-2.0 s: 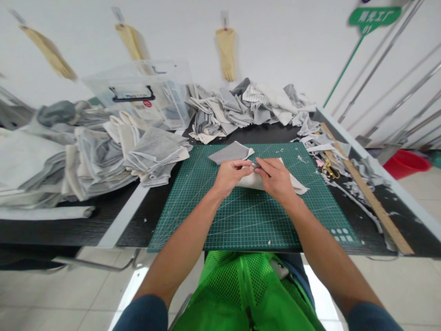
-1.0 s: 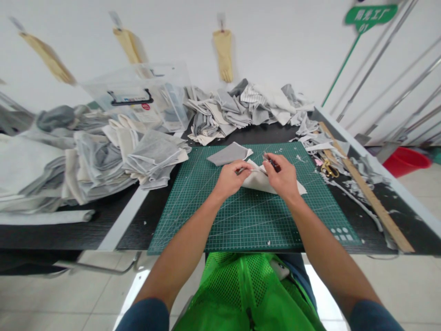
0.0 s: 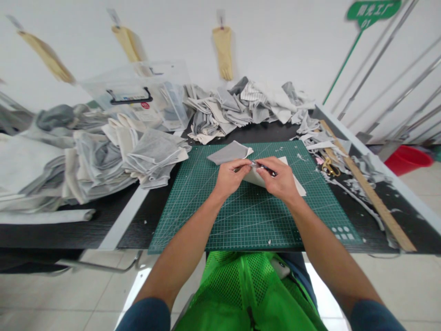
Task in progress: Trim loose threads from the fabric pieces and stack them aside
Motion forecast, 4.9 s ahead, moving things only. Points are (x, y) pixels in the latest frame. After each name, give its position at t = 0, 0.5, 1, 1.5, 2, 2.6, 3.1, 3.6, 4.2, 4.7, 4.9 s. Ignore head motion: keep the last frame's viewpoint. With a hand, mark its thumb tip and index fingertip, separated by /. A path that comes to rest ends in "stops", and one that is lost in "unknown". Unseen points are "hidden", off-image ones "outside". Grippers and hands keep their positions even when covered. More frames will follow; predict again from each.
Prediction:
cream fabric piece: (265, 179) (261, 181) (260, 181) (260, 181) (260, 182) (260, 177) (254, 169) (248, 162) (254, 178) (257, 178) (261, 186)
black thread snips: (265, 169) (264, 171) (263, 172) (263, 172) (263, 172) (274, 166) (269, 171) (278, 166) (289, 160) (291, 156) (285, 159)
left hand: (251, 167)/(253, 165) (248, 167)/(253, 166) (248, 167)/(254, 167) (248, 167)/(254, 167) (248, 167)/(254, 168) (248, 164)/(250, 163) (246, 165)/(245, 169) (214, 145)/(218, 145) (235, 168)/(235, 160) unknown
right hand: (257, 169)/(254, 163) (257, 171)/(253, 167) (256, 171)/(252, 169) (255, 172)/(252, 168) (256, 171)/(252, 168) (260, 170)/(262, 159) (259, 173)/(260, 170) unknown

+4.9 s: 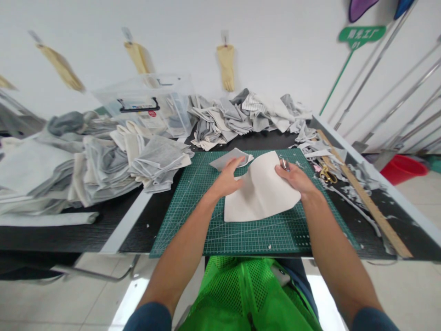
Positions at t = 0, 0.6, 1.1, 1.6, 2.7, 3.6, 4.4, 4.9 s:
cream fabric piece: (262, 190) (242, 192) (248, 181) (248, 167) (131, 155) (139, 155) stops
gray fabric piece: (231, 158) (231, 158) (231, 158) (231, 158) (231, 158) (248, 170) (257, 169) (255, 182)
black thread snips: (285, 165) (276, 172) (274, 173) (260, 161) (213, 171) (271, 169) (281, 178) (271, 170)
left hand: (241, 182)/(246, 160) (235, 171)/(231, 158) (233, 162)/(229, 157) (243, 178)/(243, 165) (164, 172)/(165, 160) (238, 163)/(242, 167) (241, 166)/(239, 166) (253, 180)/(247, 161)
right hand: (275, 168)/(276, 170) (266, 175)/(267, 171) (263, 176)/(264, 176) (250, 159)/(252, 162) (215, 175)/(210, 174) (260, 169)/(258, 168) (278, 157)/(272, 168) (262, 172)/(263, 166)

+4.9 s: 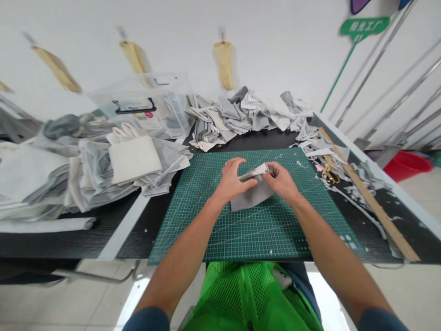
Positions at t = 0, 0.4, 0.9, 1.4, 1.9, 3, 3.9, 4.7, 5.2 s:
gray fabric piece: (252, 190) (247, 202) (247, 201) (246, 199) stops
black thread snips: (271, 171) (267, 175) (265, 178) (265, 177) (266, 178) (265, 177) (266, 177) (269, 174) (263, 177)
left hand: (253, 182)/(246, 162) (252, 177)/(254, 178) (251, 174)/(246, 176) (249, 180)/(250, 176) (244, 178)/(246, 178) (250, 172)/(251, 178) (251, 178)/(251, 178) (250, 171)/(250, 173) (249, 172)/(251, 177)
right hand: (262, 174)/(263, 167) (256, 180)/(258, 171) (256, 179)/(257, 177) (257, 179)/(257, 179) (259, 178)/(257, 178) (255, 179)/(254, 179) (255, 176)/(255, 177) (263, 175)/(263, 156) (256, 179)/(253, 168)

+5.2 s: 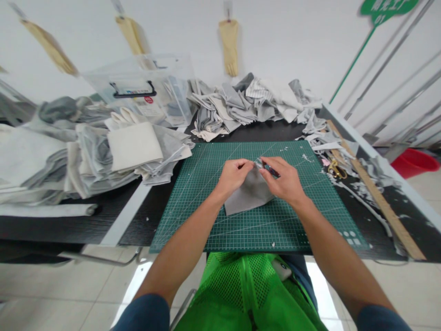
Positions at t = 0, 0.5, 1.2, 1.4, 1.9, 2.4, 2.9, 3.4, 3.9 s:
left hand: (254, 163)/(256, 169) (255, 163)/(258, 167) (257, 164)/(259, 170) (258, 165)/(260, 170) (256, 166)/(255, 166) (259, 172)/(256, 170) (256, 167)/(254, 170) stops
right hand: (261, 171)/(259, 160) (262, 169)/(259, 162) (262, 169)/(257, 164) (263, 168)/(257, 165) (264, 167)/(263, 163) (262, 170)/(263, 171) (265, 171)/(265, 163) (263, 173)/(260, 168) (262, 173)/(260, 167)

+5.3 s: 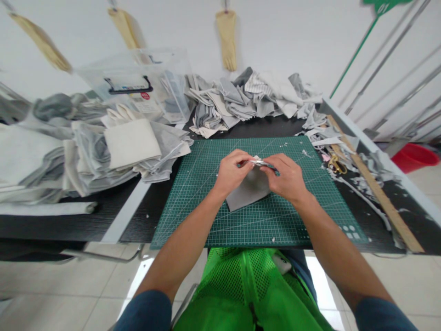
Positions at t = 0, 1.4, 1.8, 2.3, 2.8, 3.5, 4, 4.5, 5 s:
black thread snips: (267, 165) (266, 167) (284, 160) (275, 166) (271, 166) (271, 168) (275, 165) stops
right hand: (263, 168)/(261, 165) (261, 167)/(258, 166) (275, 159)/(273, 155) (265, 167)/(264, 162) (262, 167)/(261, 163) (261, 168)/(260, 165) (265, 164)/(263, 162) (263, 169)/(263, 165) (266, 166)/(265, 163)

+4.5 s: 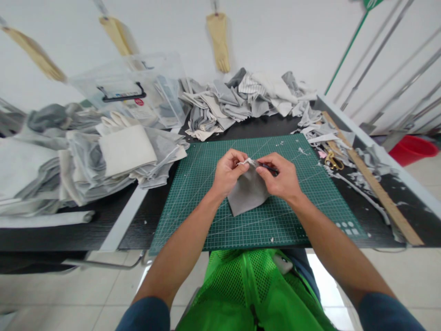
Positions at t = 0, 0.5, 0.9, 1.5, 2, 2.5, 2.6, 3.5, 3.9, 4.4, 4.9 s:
left hand: (251, 165)/(243, 164) (251, 164)/(243, 163) (253, 165)/(244, 164) (254, 167)/(245, 166) (254, 167)/(246, 168) (249, 166)/(247, 173) stops

